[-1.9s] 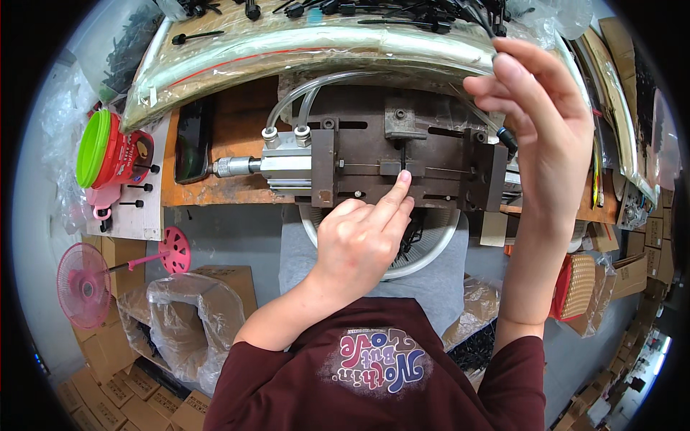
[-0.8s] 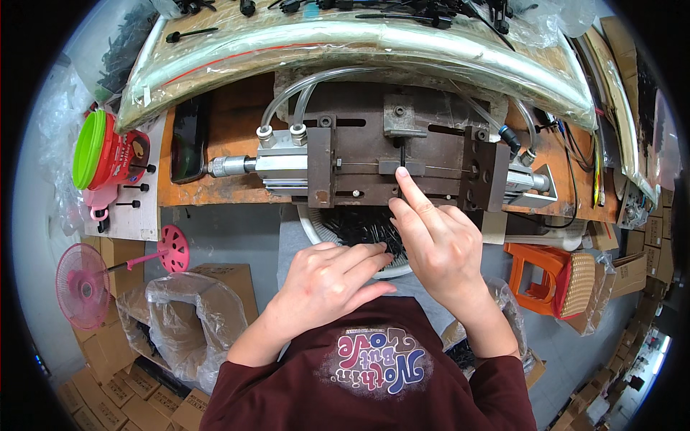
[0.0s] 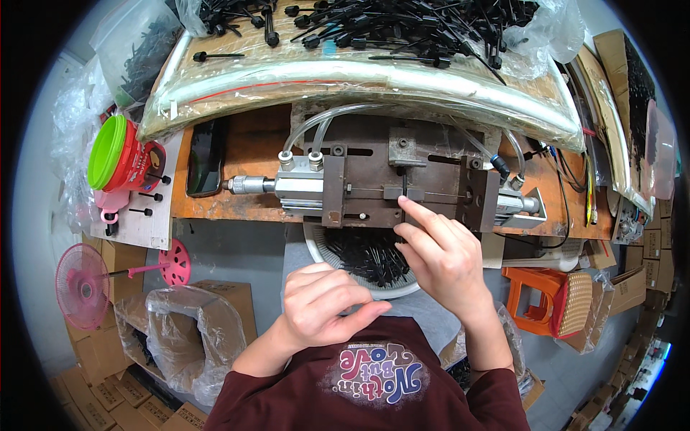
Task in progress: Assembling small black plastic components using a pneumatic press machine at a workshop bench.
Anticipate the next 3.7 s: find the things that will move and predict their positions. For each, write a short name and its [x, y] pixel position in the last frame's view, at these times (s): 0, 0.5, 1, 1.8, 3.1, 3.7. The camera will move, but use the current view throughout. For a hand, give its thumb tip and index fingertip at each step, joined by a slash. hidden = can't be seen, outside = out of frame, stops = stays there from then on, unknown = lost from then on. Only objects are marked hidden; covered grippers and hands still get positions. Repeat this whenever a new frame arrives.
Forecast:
black plastic stem part: [415, 59] [415, 59] [415, 59] [401, 59] [406, 246] [407, 249]
left hand: [383, 302]/[363, 301] [373, 291]/[381, 282] [388, 297]/[401, 281] [389, 305]/[402, 294] [384, 297]/[393, 277] [385, 297]/[393, 277]

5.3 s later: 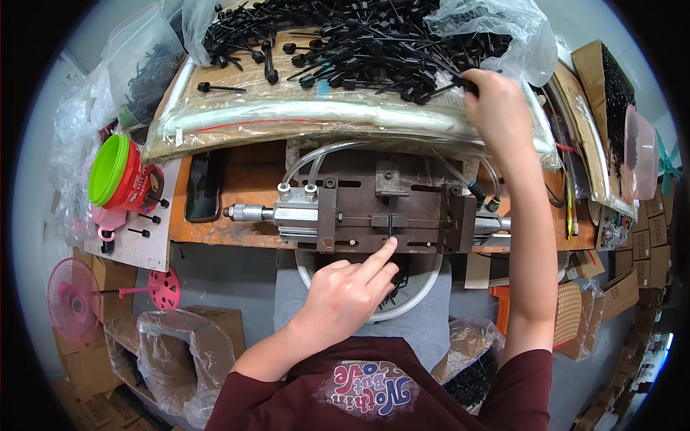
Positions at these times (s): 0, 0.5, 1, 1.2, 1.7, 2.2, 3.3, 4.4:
white plastic basket: [399, 282] [399, 282] [399, 282] [399, 282] [399, 282] [399, 282] [367, 269] [367, 258]
black plastic stem part: hidden [371, 279] [385, 210] [388, 208] [389, 207] hidden hidden hidden
black plastic stem part: [461, 83] [399, 249] [462, 230] [466, 239] [428, 239] [388, 207] hidden hidden
left hand: [388, 286]/[391, 268] [385, 271]/[387, 239] [384, 268]/[387, 252] [387, 263]/[389, 249] [387, 262]/[389, 246] [369, 329]/[373, 316] [314, 285]/[293, 259] [297, 247]/[296, 251]
right hand: [473, 90]/[469, 76] [406, 260]/[404, 228] [445, 254]/[476, 207] [444, 267]/[470, 240] [414, 277]/[420, 254] [390, 266]/[390, 252] [382, 288]/[364, 272] [377, 328]/[382, 307]

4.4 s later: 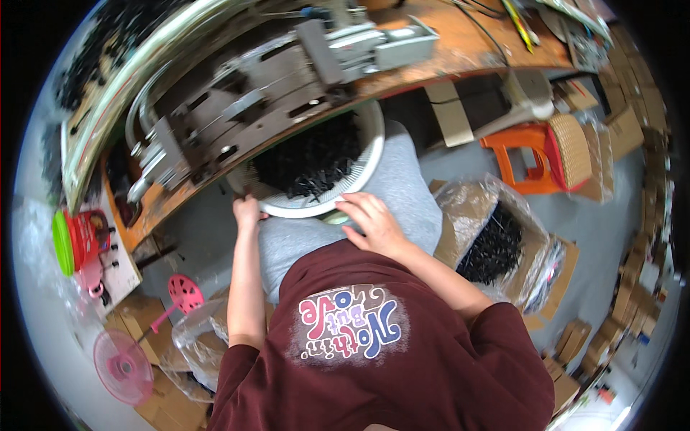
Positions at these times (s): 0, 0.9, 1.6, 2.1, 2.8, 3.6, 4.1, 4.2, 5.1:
white plastic basket: [309, 162] [306, 157] [306, 159] [305, 169] [190, 201] stops
left hand: [248, 190]/[252, 193] [120, 212]/[114, 214] [136, 165]/[110, 178] [118, 215]/[102, 218] [162, 242]/[121, 253] [211, 225]/[164, 226] [192, 197]/[169, 176] [185, 169]/[142, 138] [269, 160]/[261, 149]
right hand: [348, 229]/[339, 203] [342, 225]/[337, 219] [335, 201]/[322, 193] [342, 223]/[329, 215] outside outside unknown

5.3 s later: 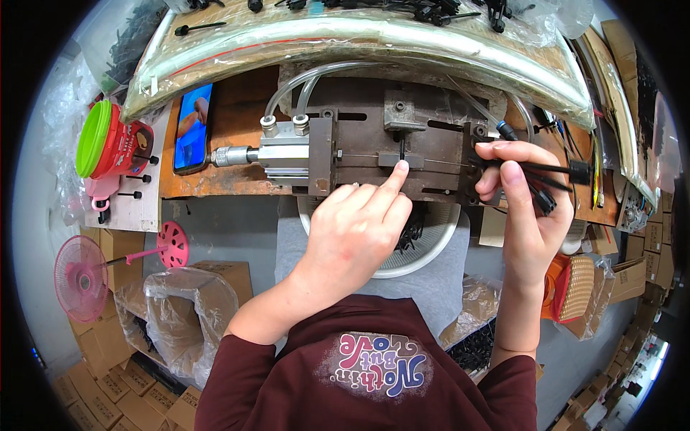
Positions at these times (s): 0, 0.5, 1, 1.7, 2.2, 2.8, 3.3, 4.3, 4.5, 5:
bunch of black plastic stem parts: [530, 175] [496, 206] [481, 178] [484, 211] [512, 209] [512, 213] [476, 234] [401, 155] stops
black plastic stem part: [402, 147] [401, 147] [396, 177] hidden hidden hidden hidden hidden hidden hidden
black plastic stem part: hidden hidden [417, 210] [402, 146] hidden hidden hidden hidden hidden hidden
black plastic stem part: hidden hidden hidden hidden [405, 159] hidden hidden [373, 286] [373, 285] [382, 209]
left hand: [389, 217]/[393, 206] [386, 216]/[392, 205] [403, 257]/[418, 229] [398, 222]/[404, 197] [399, 233]/[405, 213] [367, 212]/[389, 202] [376, 263]/[373, 262] [375, 321]/[372, 288] [379, 321]/[374, 289] [377, 270]/[381, 241]
right hand: [509, 166]/[500, 145] [476, 192]/[490, 173] [465, 197]/[463, 165] [466, 203]/[470, 198] [485, 193]/[470, 178] [554, 229]/[493, 167] [450, 259]/[479, 226] [394, 219]/[401, 203] [394, 211]/[399, 196] [398, 214]/[401, 195]

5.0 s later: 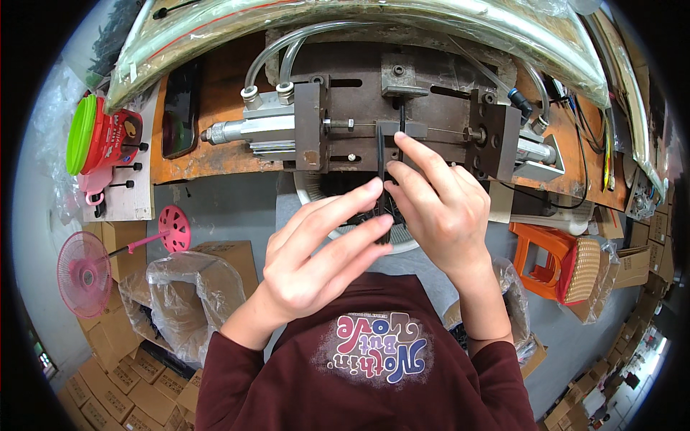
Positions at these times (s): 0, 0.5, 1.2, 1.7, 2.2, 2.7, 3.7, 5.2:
black plastic stem part: [381, 183] [403, 120] [403, 117] hidden hidden hidden hidden hidden
black plastic stem part: hidden hidden hidden hidden hidden [413, 203] [400, 116] hidden
black plastic stem part: hidden hidden hidden hidden hidden [497, 143] [467, 186] [403, 116]
left hand: [377, 250]/[380, 219] [396, 194]/[400, 172] [396, 191]/[402, 173] [407, 273]/[418, 218] [393, 220]/[394, 171] [394, 245]/[407, 188] [399, 189]/[402, 168] [393, 188]/[399, 173]
right hand: [399, 188]/[402, 167] [405, 254]/[414, 227] [476, 23]/[487, 5] outside unknown

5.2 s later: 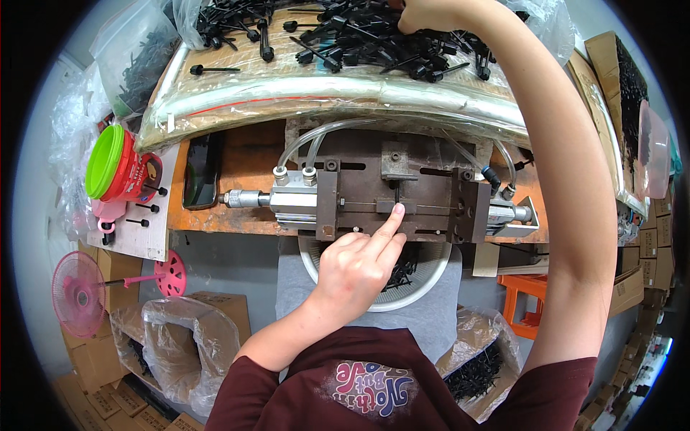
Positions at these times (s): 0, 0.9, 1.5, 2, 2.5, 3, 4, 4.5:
bunch of black plastic stem parts: hidden [447, 142] [468, 236] [479, 247] [475, 252] [465, 265] [466, 262] [454, 261]
black plastic stem part: hidden hidden [392, 220] [398, 194] [397, 194] [397, 216] hidden hidden
left hand: [388, 253]/[394, 241] [397, 266]/[387, 215] [380, 273]/[388, 251] [387, 250]/[395, 239] [385, 254]/[395, 239] [415, 316]/[431, 290] [391, 259]/[396, 237] [398, 280]/[403, 257]
right hand: [405, 21]/outside [447, 127]/[441, 119] [462, 233]/[467, 221] [478, 247]/[487, 234] [477, 252]/[484, 241] [455, 269]/[459, 257] [478, 252]/[478, 234] [470, 254]/[477, 214]

